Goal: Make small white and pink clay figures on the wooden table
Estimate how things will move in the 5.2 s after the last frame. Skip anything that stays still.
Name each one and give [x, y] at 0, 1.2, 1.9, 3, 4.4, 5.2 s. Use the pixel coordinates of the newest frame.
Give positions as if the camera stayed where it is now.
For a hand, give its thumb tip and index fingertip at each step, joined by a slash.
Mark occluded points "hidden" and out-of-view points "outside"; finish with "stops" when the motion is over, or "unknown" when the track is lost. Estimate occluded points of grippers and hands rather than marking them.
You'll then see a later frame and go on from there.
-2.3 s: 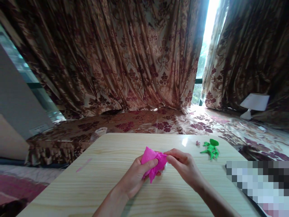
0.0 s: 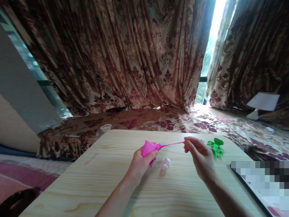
bag of bright pink clay: [150, 151] [148, 160] [152, 161] [103, 161] stops
small pink clay piece: hidden [169, 165] hidden [173, 153] [169, 155] [170, 153]
left hand: [158, 151]/[158, 149] [146, 152]/[150, 148] [148, 151]/[153, 149] [108, 162]/[109, 154] [169, 154]/[170, 153] [168, 150]/[171, 158]
right hand: [187, 143]/[185, 140] [172, 158]/[168, 143] [167, 169]/[160, 154] [177, 153]/[171, 149] [170, 156]/[166, 155] [171, 155]/[167, 156]

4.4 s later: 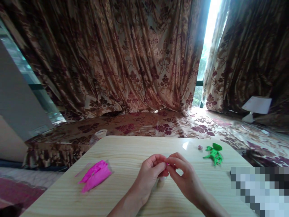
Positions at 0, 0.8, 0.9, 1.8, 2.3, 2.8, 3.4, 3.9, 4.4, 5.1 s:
small pink clay piece: [168, 165] [168, 162] [168, 162] [168, 163] [168, 163] [168, 162] [169, 161] [174, 157] [171, 159] [167, 162]
left hand: [168, 163]/[168, 162] [166, 159]/[169, 168] [166, 160]/[170, 169] [167, 161]/[169, 166] [168, 162]/[170, 168] [165, 161]/[167, 167] [166, 161]/[166, 166] [157, 155]/[160, 153] [159, 168]/[162, 171] [165, 161]/[169, 164]
right hand: [169, 166]/[164, 164] [170, 165]/[166, 166] [170, 165]/[166, 166] [170, 166]/[167, 165] [170, 166]/[167, 167] [173, 166]/[169, 160] [174, 161]/[172, 164] [175, 157]/[174, 156] [174, 157]/[172, 155] [169, 164]/[167, 167]

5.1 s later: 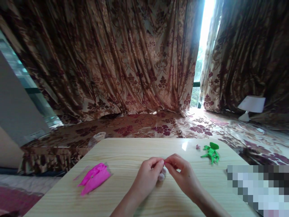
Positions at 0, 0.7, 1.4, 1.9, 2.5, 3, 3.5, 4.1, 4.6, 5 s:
small pink clay piece: [165, 162] [166, 162] [163, 162] [163, 160] [163, 158] [163, 159] [163, 158] [169, 156] hidden hidden
left hand: [163, 160]/[167, 164] [164, 161]/[168, 167] [162, 164]/[167, 162] [162, 160]/[166, 163] [161, 159]/[165, 158] [161, 158]/[164, 161] [162, 156]/[163, 160] [167, 155]/[172, 157] [160, 151]/[174, 154] [157, 150]/[171, 150]
right hand: [167, 163]/[165, 166] [168, 164]/[165, 165] [170, 164]/[163, 161] [170, 164]/[163, 161] [170, 164]/[163, 161] [171, 164]/[164, 162] [168, 164]/[163, 160] [173, 157]/[170, 158] [175, 158]/[171, 156] [178, 162]/[168, 152]

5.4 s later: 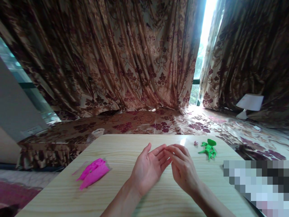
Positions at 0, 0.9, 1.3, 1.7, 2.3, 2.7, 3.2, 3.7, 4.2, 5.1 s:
small pink clay piece: hidden hidden [164, 154] [164, 154] [165, 155] [166, 156] [161, 152] [160, 151] [159, 149] [155, 152]
left hand: [153, 145]/[166, 145] [156, 146]/[168, 149] [163, 154]/[167, 152] [163, 154]/[166, 155] [164, 156]/[166, 157] [165, 156]/[167, 159] [160, 152]/[161, 154] [158, 150]/[159, 150] [158, 150]/[158, 147] [155, 150]/[157, 147]
right hand: [173, 159]/[163, 152] [171, 161]/[162, 152] [169, 161]/[163, 152] [170, 157]/[166, 155] [169, 158]/[165, 157] [169, 158]/[166, 158] [177, 148]/[176, 148] [174, 149]/[172, 149] [170, 152]/[169, 152] [169, 156]/[167, 151]

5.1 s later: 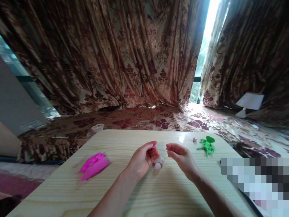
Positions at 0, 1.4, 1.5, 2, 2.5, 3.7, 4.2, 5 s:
small pink clay piece: [154, 147] [163, 151] [163, 150] [165, 150] [164, 149] [163, 151] [163, 148] [161, 147]
left hand: [154, 146]/[156, 142] [167, 152]/[165, 150] [165, 151]/[164, 151] [165, 151]/[164, 150] [164, 152]/[164, 151] [164, 153]/[167, 151] [162, 151]/[165, 151] [162, 148]/[162, 150]
right hand: [168, 151]/[167, 146] [167, 150]/[164, 149] [168, 149]/[164, 149] [166, 151]/[165, 149] [169, 149]/[165, 147] [173, 145]/[167, 142] [175, 144]/[167, 142] [177, 142]/[169, 139]

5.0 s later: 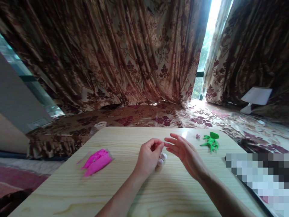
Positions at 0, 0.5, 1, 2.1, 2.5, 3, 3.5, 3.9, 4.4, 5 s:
small pink clay piece: [163, 143] [164, 143] [164, 143] [164, 143] [159, 145] [159, 141] [161, 142] [158, 145] [158, 141] [157, 144]
left hand: [164, 144]/[164, 146] [163, 147]/[166, 147] [162, 142]/[165, 144] [162, 145]/[166, 143] [159, 146]/[161, 140] [158, 143]/[162, 141] [160, 145]/[161, 140] [160, 147]/[160, 141] [158, 142]/[160, 141] [158, 146]/[159, 141]
right hand: [180, 138]/[171, 135] [180, 139]/[171, 134] [171, 146]/[169, 141] [174, 144]/[171, 146] [171, 146]/[170, 145] [171, 145]/[169, 146] [171, 146]/[169, 146] stops

